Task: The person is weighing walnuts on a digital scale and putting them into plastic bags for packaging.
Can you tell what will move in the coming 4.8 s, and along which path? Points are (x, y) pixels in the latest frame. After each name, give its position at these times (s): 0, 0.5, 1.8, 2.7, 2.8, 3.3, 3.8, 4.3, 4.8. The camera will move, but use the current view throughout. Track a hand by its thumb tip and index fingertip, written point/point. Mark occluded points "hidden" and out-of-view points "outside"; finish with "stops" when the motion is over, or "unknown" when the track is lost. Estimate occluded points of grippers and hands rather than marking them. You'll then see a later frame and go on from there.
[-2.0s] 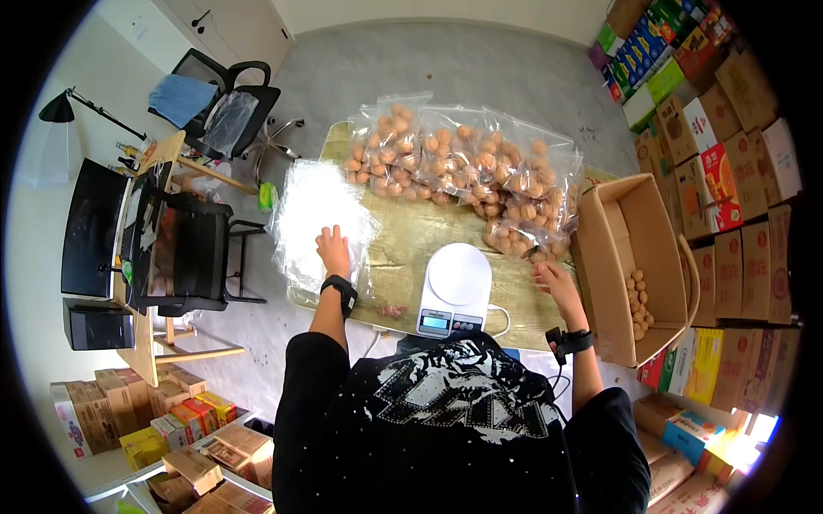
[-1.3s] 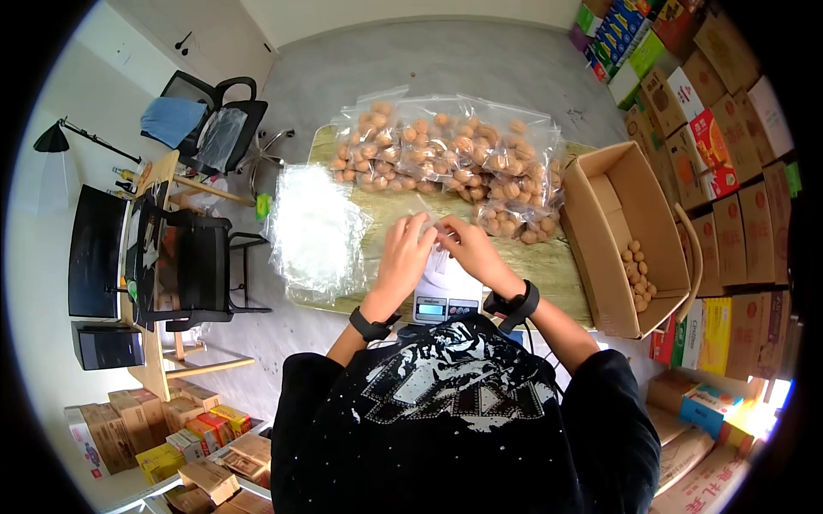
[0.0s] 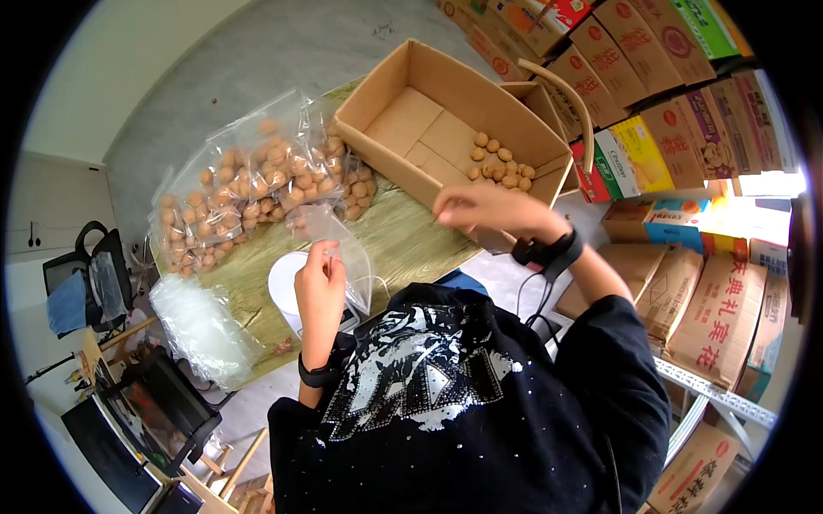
clear zip plastic bag: (337, 251) (370, 258) (390, 216) (402, 207) (399, 209) (388, 231) (343, 260) (344, 263) (340, 255)
handful of walnuts: hidden hidden (484, 145) (429, 221) (427, 223) (418, 235) (389, 226) (394, 203) (393, 217)
left hand: (334, 257)/(333, 247) (358, 259)/(357, 250) (382, 214)/(375, 210) (408, 214)/(411, 228) (403, 217)/(406, 231) (376, 235)/(379, 248) (327, 252)/(340, 270) (336, 255)/(336, 271) (334, 246)/(333, 264)
right hand: (442, 222)/(441, 219) (491, 198)/(480, 169) (473, 133)/(471, 138) (430, 213)/(409, 216) (429, 219)/(410, 222) (419, 212)/(404, 220) (417, 241)/(413, 232) (387, 231)/(386, 201) (385, 208)/(384, 198)

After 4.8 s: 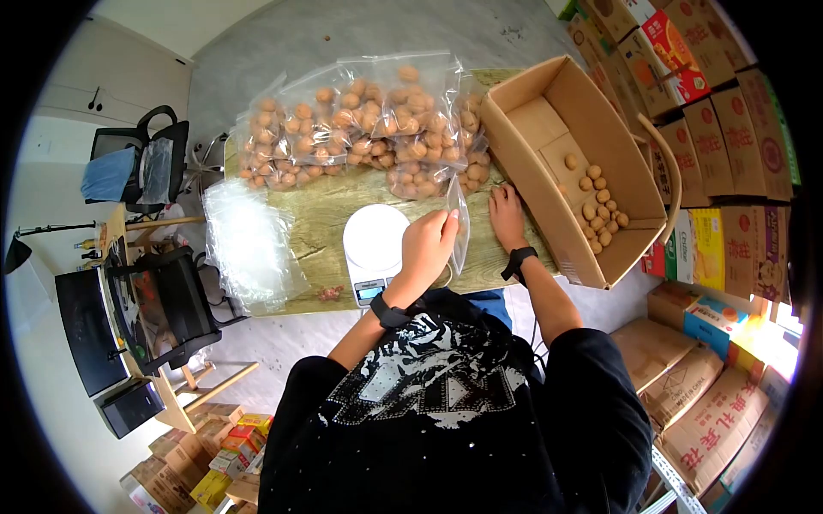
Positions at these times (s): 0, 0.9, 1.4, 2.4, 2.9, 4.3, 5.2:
clear zip plastic bag: (457, 225) (483, 236) (467, 234) (495, 221) (497, 220) (489, 220) (480, 231)
handful of walnuts: (505, 211) (509, 244) hidden hidden hidden hidden hidden
left hand: (456, 214)/(444, 231) (474, 227)/(468, 230) (459, 231)/(455, 234) (483, 219)/(479, 229) (485, 218)/(481, 226) (480, 217)/(476, 227) (463, 232)/(461, 241)
right hand: (492, 200)/(494, 190) (519, 219)/(490, 218) (521, 237)/(499, 229) (547, 185)/(552, 172) (551, 214)/(543, 196) (584, 134)/(571, 139) (551, 136)/(537, 137)

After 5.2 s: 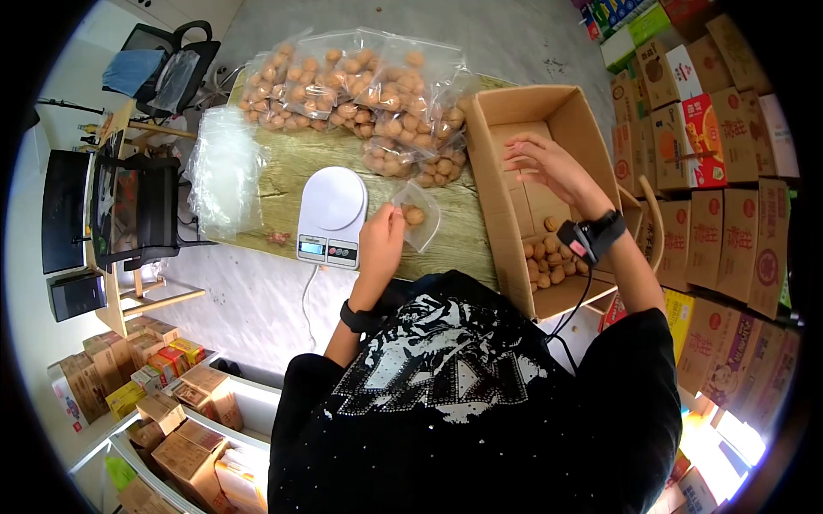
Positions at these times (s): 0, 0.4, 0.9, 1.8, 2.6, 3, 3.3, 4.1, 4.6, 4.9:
clear zip plastic bag: (417, 216) (413, 217) (415, 219) (410, 216) (416, 221) (427, 245) (384, 235) (336, 187) (331, 189) (328, 187)
left hand: (399, 211)/(396, 219) (394, 213)/(391, 223) (398, 209)/(395, 218) (395, 209)/(393, 219) (399, 210)/(397, 219) (403, 246)/(392, 248) (289, 182)/(315, 201) (316, 193)/(313, 184) (303, 194)/(298, 179) (253, 199)/(246, 184)
right hand: (517, 147)/(506, 146) (489, 195)/(487, 181) (424, 212)/(418, 187) (494, 244)/(492, 235) (426, 210)/(420, 202) (446, 223)/(437, 200) (380, 236)/(374, 229) (338, 173)/(344, 174) (350, 179)/(361, 169) (402, 204)/(409, 194)

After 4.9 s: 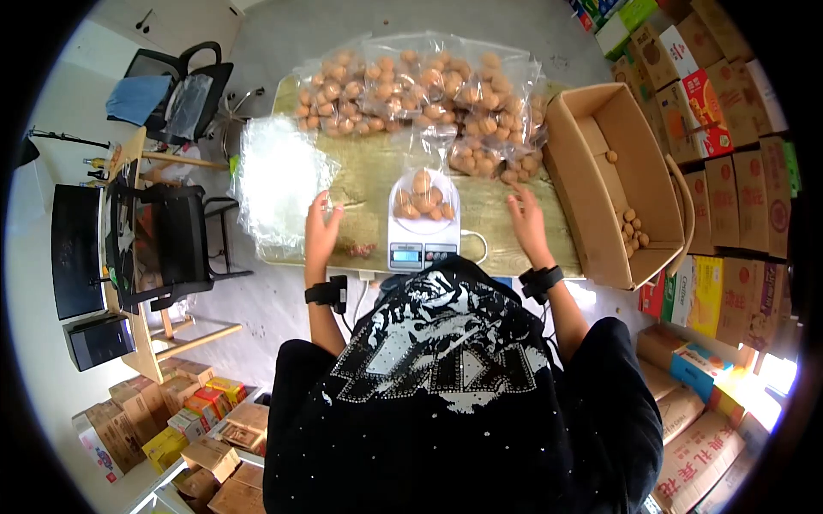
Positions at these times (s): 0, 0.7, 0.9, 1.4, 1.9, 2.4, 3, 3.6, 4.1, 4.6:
clear zip plastic bag: (423, 190) (423, 190) (423, 190) (424, 183) (419, 177) (452, 152) (454, 161) (440, 199) (438, 223) (439, 204)
left hand: (339, 207)/(325, 191) (332, 220)/(332, 230) (362, 195)/(355, 206) (390, 142)/(393, 141) (376, 149)/(376, 143) (399, 134)/(399, 125) (446, 164)/(443, 155) (436, 191)/(435, 180) (435, 200)/(431, 191) (433, 200)/(431, 191)
right hand: (512, 197)/(514, 187) (506, 215)/(510, 214) (490, 190)/(494, 185) (451, 137)/(455, 132) (461, 135)/(459, 134) (508, 125)/(506, 122) (486, 171)/(490, 142) (456, 189)/(460, 179) (463, 203)/(465, 194) (457, 202)/(460, 193)

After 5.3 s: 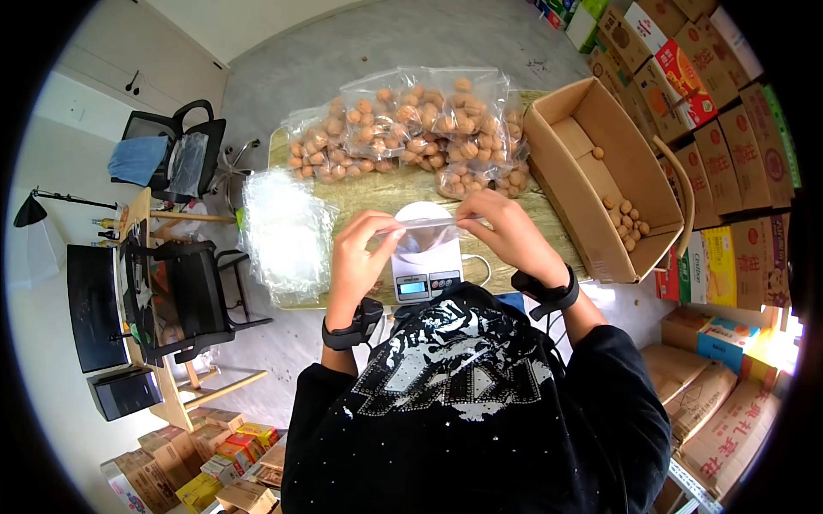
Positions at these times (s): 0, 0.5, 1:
clear zip plastic bag: (426, 235) (445, 241) (432, 235)
left hand: (400, 233)/(396, 227) (423, 233)/(418, 227) (404, 238)/(396, 231)

